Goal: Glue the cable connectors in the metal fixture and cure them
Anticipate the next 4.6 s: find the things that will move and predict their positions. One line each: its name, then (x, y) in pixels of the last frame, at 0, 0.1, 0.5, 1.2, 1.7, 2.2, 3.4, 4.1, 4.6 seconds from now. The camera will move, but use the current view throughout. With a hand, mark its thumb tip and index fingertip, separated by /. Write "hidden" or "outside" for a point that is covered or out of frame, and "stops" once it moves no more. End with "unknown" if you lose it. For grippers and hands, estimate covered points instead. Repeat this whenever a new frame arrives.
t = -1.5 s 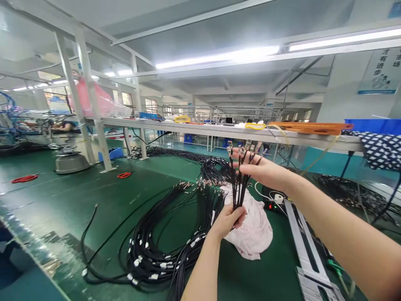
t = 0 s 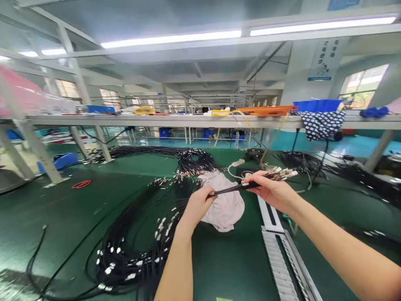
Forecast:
bundle of black cables with metal connectors: (227, 190) (242, 204) (256, 217) (213, 175) (199, 177) (240, 193) (210, 229) (220, 229) (220, 229)
left hand: (217, 198)/(216, 198) (226, 209)/(226, 208) (250, 219)/(246, 228) (215, 189)/(213, 188) (204, 181)/(204, 184) (233, 198)/(236, 195) (262, 239)/(260, 243) (261, 233)/(258, 240) (263, 234)/(261, 240)
right hand: (254, 175)/(254, 178) (271, 197)/(271, 199) (282, 192)/(277, 189) (200, 147)/(203, 137) (211, 161)/(205, 153) (251, 180)/(247, 164) (296, 232)/(293, 234) (292, 245)/(287, 247) (289, 244)/(280, 240)

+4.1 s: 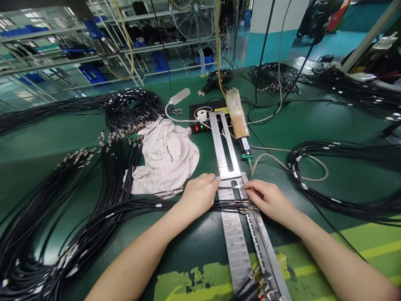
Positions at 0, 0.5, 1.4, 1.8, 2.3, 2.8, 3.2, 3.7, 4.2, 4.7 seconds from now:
bundle of black cables with metal connectors: (154, 205) (153, 205) (147, 207) (137, 208) (143, 204) (144, 204) (140, 204) (141, 204) (145, 206) (148, 204)
left hand: (215, 186)/(213, 191) (217, 186)/(216, 190) (214, 196)/(214, 198) (204, 192)/(202, 200) (197, 190)/(198, 196) (192, 198)/(202, 202) (199, 197)/(209, 197) (208, 199)/(221, 192) (213, 203)/(215, 204) (212, 197)/(208, 205)
right hand: (248, 189)/(243, 191) (245, 190)/(236, 185) (241, 191)/(235, 191) (254, 185)/(246, 177) (252, 188)/(244, 182) (254, 191)/(237, 189) (247, 194)/(229, 192) (247, 192)/(230, 193) (254, 192)/(238, 191) (256, 188)/(244, 186)

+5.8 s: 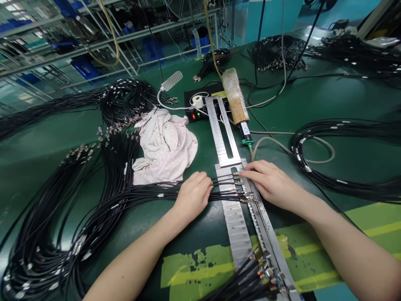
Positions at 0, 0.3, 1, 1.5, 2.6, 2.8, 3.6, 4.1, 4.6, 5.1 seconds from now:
left hand: (211, 183)/(210, 189) (210, 184)/(209, 191) (213, 185)/(213, 191) (208, 189)/(221, 183) (204, 186)/(205, 192) (205, 187)/(204, 194) (202, 190)/(205, 198) (206, 189)/(207, 198) (204, 191)/(222, 188) (209, 195)/(207, 199)
right hand: (254, 178)/(239, 175) (255, 178)/(240, 176) (253, 181)/(233, 182) (247, 182)/(233, 184) (263, 176)/(247, 178) (261, 178)/(246, 179) (255, 181)/(245, 184) (255, 184)/(236, 185) (248, 187)/(234, 188) (253, 182)/(235, 184)

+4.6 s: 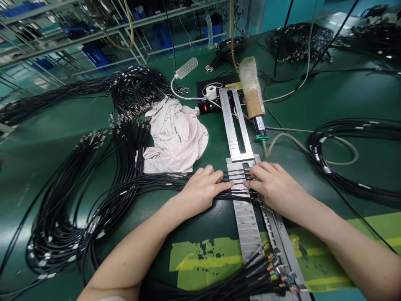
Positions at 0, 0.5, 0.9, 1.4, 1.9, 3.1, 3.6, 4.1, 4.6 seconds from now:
left hand: (215, 185)/(233, 183) (219, 188)/(217, 193) (227, 184)/(228, 188) (231, 188)/(229, 193) (222, 189)/(227, 188) (234, 195)/(230, 196) (223, 190)/(224, 192) (229, 193)/(229, 198) (234, 192)/(232, 199)
right hand: (260, 184)/(245, 184) (267, 179)/(246, 180) (272, 176)/(253, 175) (272, 183)/(251, 185) (265, 188)/(249, 187) (264, 186)/(247, 188) (272, 176)/(254, 173) (270, 178)/(255, 174) (265, 194)/(247, 193)

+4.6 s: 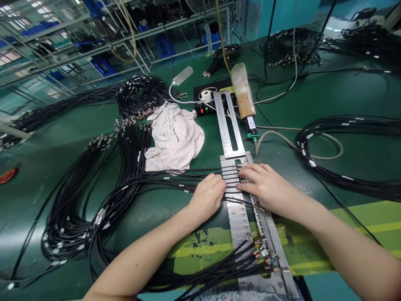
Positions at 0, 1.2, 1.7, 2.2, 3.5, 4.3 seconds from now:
left hand: (225, 185)/(224, 193) (219, 196)/(230, 191) (219, 196)/(217, 198) (215, 194)/(215, 199) (216, 196)/(227, 192) (218, 197)/(218, 202)
right hand: (254, 187)/(238, 186) (264, 169)/(244, 168) (264, 180)/(250, 179) (269, 180)/(254, 178) (255, 191)/(238, 194) (262, 181)/(245, 178)

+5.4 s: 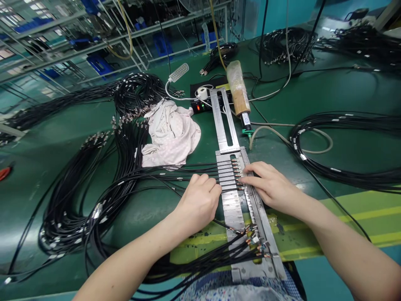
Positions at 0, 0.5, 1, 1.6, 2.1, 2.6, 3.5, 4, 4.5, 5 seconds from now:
bundle of black cables with metal connectors: (150, 175) (149, 175) (145, 179) (146, 178) (149, 176) (147, 177) (146, 176) (143, 181) (141, 185) (145, 179)
left hand: (216, 190)/(214, 199) (211, 196)/(224, 191) (212, 213)/(214, 208) (215, 192)/(218, 192) (215, 195)/(216, 201) (216, 197)/(218, 205) (215, 203)/(224, 194) (225, 233)/(223, 229) (218, 223)/(212, 227) (216, 203)/(215, 212)
right hand: (254, 182)/(238, 183) (253, 188)/(235, 190) (252, 184)/(234, 187) (259, 174)/(243, 172) (256, 178)/(241, 175) (254, 187)/(237, 190) (254, 195)/(236, 195) (250, 187)/(234, 190) (255, 182)/(239, 182) (257, 191)/(243, 192)

